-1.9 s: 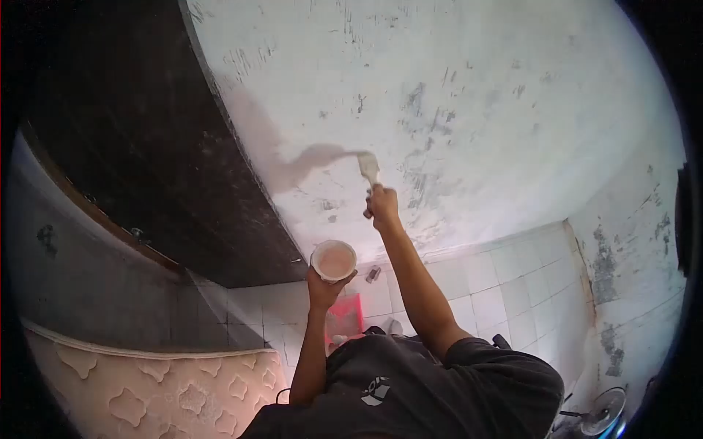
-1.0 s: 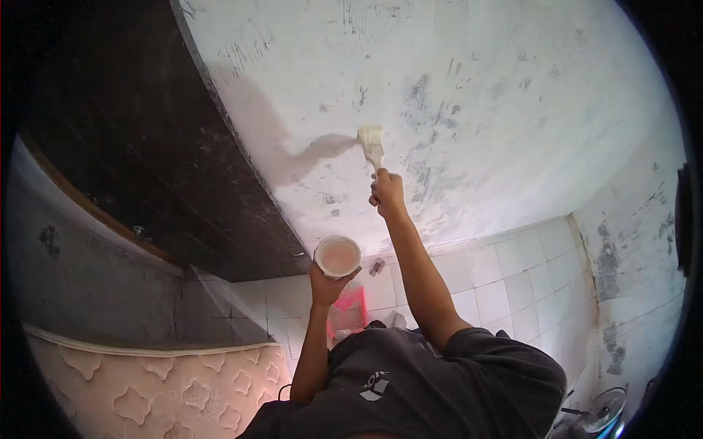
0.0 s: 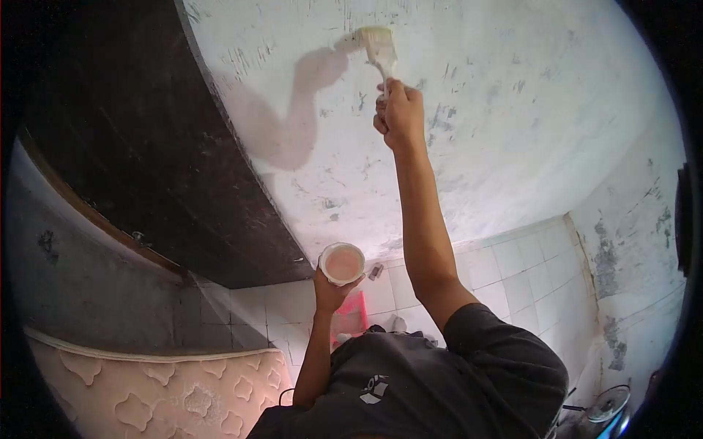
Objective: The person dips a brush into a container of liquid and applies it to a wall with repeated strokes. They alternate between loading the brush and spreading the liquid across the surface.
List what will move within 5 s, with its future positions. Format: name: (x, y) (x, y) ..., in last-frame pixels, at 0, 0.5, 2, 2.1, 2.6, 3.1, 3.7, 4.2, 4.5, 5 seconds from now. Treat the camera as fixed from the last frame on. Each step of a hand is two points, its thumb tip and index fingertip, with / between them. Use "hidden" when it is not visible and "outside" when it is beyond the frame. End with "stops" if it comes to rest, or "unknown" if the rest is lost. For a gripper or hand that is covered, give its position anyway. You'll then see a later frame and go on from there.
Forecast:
white paintbrush: (383, 59) (385, 174) (410, 166) (416, 135) (443, 50) (414, 161) (436, 77) (414, 156) (419, 200) (468, 103)
small white paint tub: (342, 263) (349, 261) (365, 264) (365, 264) (367, 262) (376, 263) (377, 266) (374, 264) (384, 263) (387, 260)
left hand: (360, 277)/(341, 256) (368, 276)/(348, 254) (384, 278)/(362, 255) (382, 277)/(362, 255) (384, 278)/(365, 254) (394, 279)/(376, 255) (395, 282)/(376, 257) (392, 280)/(374, 257) (402, 277)/(383, 253) (402, 272)/(386, 251)
right hand: (391, 79)/(378, 88) (390, 184)/(384, 193) (413, 176)/(409, 185) (422, 147)/(416, 159) (451, 73)/(441, 81) (418, 174)/(414, 183) (444, 93)/(437, 104) (417, 171)/(413, 179) (421, 204)/(418, 213) (472, 119)/(462, 128)

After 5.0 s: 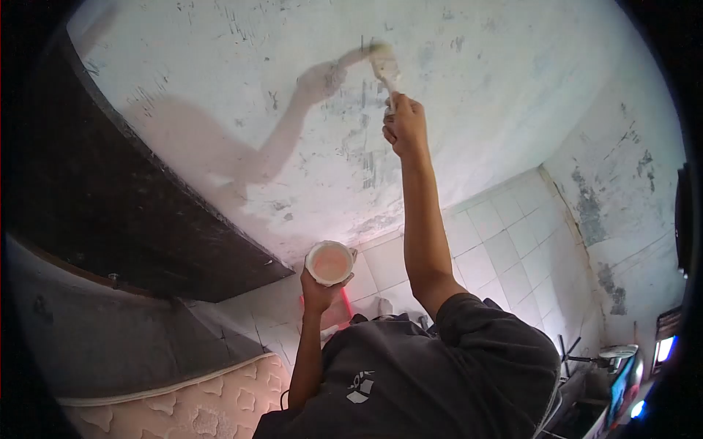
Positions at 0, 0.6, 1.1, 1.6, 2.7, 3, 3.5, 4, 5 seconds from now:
white paintbrush: (388, 74) (382, 156) (375, 220) (355, 266) (341, 276) (339, 273) (341, 275) (339, 272) (358, 231)
small white paint tub: (330, 262) (337, 257) (334, 256) (344, 268) (338, 277) (332, 273) (331, 271) (333, 274) (309, 264)
left hand: (348, 272)/(327, 253) (357, 270)/(335, 249) (354, 267)/(330, 245) (358, 276)/(331, 251) (355, 288)/(336, 262) (351, 287)/(330, 260) (349, 286)/(328, 261) (351, 285)/(331, 260) (330, 273)/(308, 257)
right hand: (395, 92)/(385, 104) (388, 167)/(386, 178) (401, 235)/(400, 243) (371, 269)/(380, 266) (355, 276)/(360, 269) (360, 272)/(365, 271) (361, 279)/(366, 277) (361, 278)/(356, 269) (375, 253)/(367, 257)

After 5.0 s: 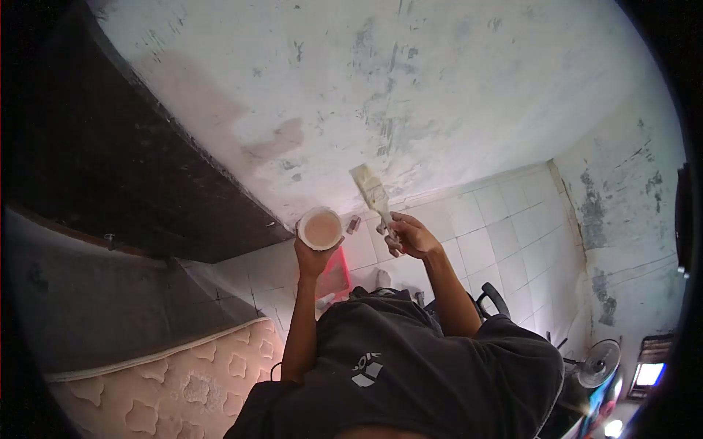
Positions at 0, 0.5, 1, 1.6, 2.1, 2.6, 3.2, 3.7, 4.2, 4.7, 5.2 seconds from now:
white paintbrush: (376, 198) (375, 130) (370, 165) (379, 92) (378, 85) (371, 173) (382, 66) (368, 83) (367, 163) (375, 67) (390, 12)
small white paint tub: (320, 228) (322, 229) (319, 222) (323, 219) (322, 224) (331, 226) (348, 220) (332, 232) stops
left hand: (341, 240)/(318, 220) (344, 239)/(321, 220) (344, 231)/(319, 214) (347, 229)/(324, 211) (346, 232)/(320, 216) (353, 235)/(329, 216) (369, 236)/(347, 211) (355, 248)/(331, 223) (351, 249)/(333, 228) (353, 246)/(329, 225) (356, 250)/(336, 228)
right hand: (391, 222)/(383, 225) (380, 143)/(378, 161) (371, 169)/(372, 180) (384, 101)/(383, 120) (384, 99)/(383, 118) (367, 180)/(369, 185) (390, 75)/(387, 95) (375, 96)/(373, 116) (368, 163)/(369, 173) (382, 75)/(379, 94) (394, 30)/(386, 53)

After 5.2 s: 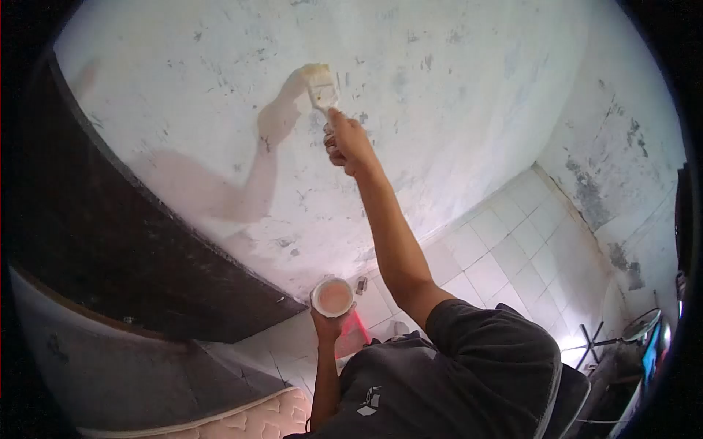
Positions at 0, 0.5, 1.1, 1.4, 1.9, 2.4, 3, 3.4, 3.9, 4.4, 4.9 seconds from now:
white paintbrush: (324, 95) (337, 198) (323, 158) (311, 99) (330, 157) (365, 217) (383, 196) (362, 87) (364, 156) (364, 139) (374, 77)
small white paint tub: (332, 297) (332, 295) (331, 291) (333, 293) (341, 291) (349, 278) (373, 271) (371, 274) (371, 273) (370, 278) (372, 271)
left hand: (353, 306)/(331, 290) (352, 305)/(332, 290) (353, 300)/(329, 285) (355, 303)/(333, 286) (363, 299)/(339, 284) (371, 284)/(345, 267) (393, 277)/(367, 262) (393, 279)/(367, 265) (392, 281)/(367, 264) (391, 285)/(365, 268) (392, 280)/(369, 262)
right hand: (332, 110)/(331, 133) (342, 206)/(343, 221) (328, 163)/(330, 182) (319, 109)/(320, 131) (337, 168)/(340, 185) (379, 222)/(394, 237) (401, 208)/(408, 220) (382, 124)/(382, 105) (370, 180)/(371, 181) (382, 154)/(381, 153) (389, 105)/(392, 94)

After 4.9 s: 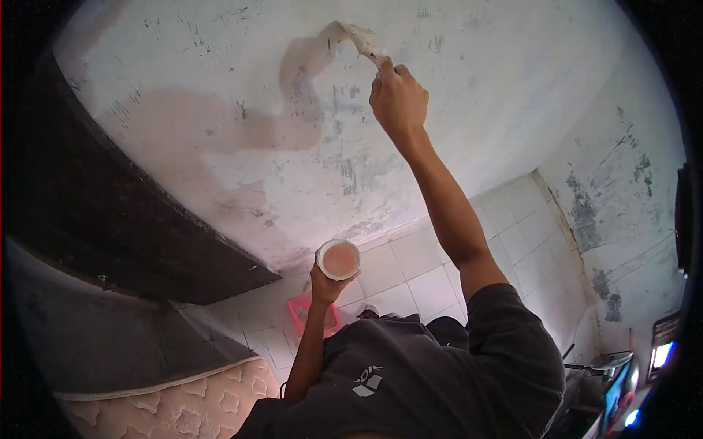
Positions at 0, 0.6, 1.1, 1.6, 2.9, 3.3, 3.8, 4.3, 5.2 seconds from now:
white paintbrush: (368, 47) (357, 171) (377, 51) (360, 129) (344, 142) (349, 195) (376, 259) (370, 265) (374, 266)
small white paint tub: (338, 259) (342, 259) (344, 262) (346, 264) (337, 263) (338, 264) (344, 263) (366, 268) (366, 268)
left hand: (359, 272)/(336, 249) (363, 271)/(340, 248) (366, 273)/(342, 252) (365, 273)/(341, 252) (359, 273)/(335, 253) (358, 274)/(335, 253) (364, 272)/(339, 251) (381, 276)/(356, 253) (382, 277)/(361, 254)
right hand: (380, 80)/(386, 69) (370, 175)/(370, 176) (388, 76)/(390, 71) (369, 153)/(369, 155) (357, 166)/(359, 156) (363, 198)/(368, 200) (400, 258)/(404, 262) (383, 264)/(384, 261) (390, 264)/(398, 271)

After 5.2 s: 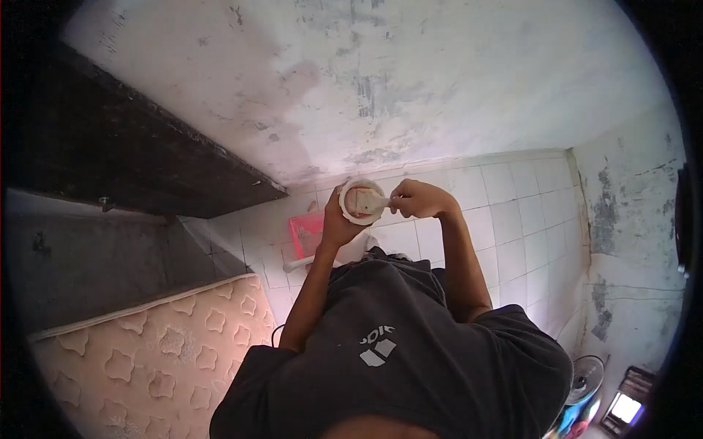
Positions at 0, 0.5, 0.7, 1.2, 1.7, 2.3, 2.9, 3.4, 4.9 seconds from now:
white paintbrush: (371, 202) (378, 211) (376, 208) (379, 210) (376, 208) (375, 203) (367, 194) (361, 178) (360, 106)
small white paint tub: (361, 202) (371, 209) (368, 206) (372, 212) (366, 207) (364, 201) (356, 198) (331, 185) (308, 186)
left hand: (378, 216)/(359, 185) (382, 220)/(367, 191) (382, 220)/(365, 189) (386, 225)/(371, 192) (382, 223)/(365, 188) (379, 216)/(362, 185) (373, 211)/(353, 180) (353, 196)/(329, 173) (333, 193)/(305, 177)
right hand: (390, 203)/(397, 213) (393, 215)/(401, 223) (388, 212)/(400, 221) (391, 212)/(399, 214) (392, 211)/(403, 215) (393, 212)/(402, 213) (389, 202)/(390, 194) (387, 189)/(387, 190) (363, 116)/(363, 125)

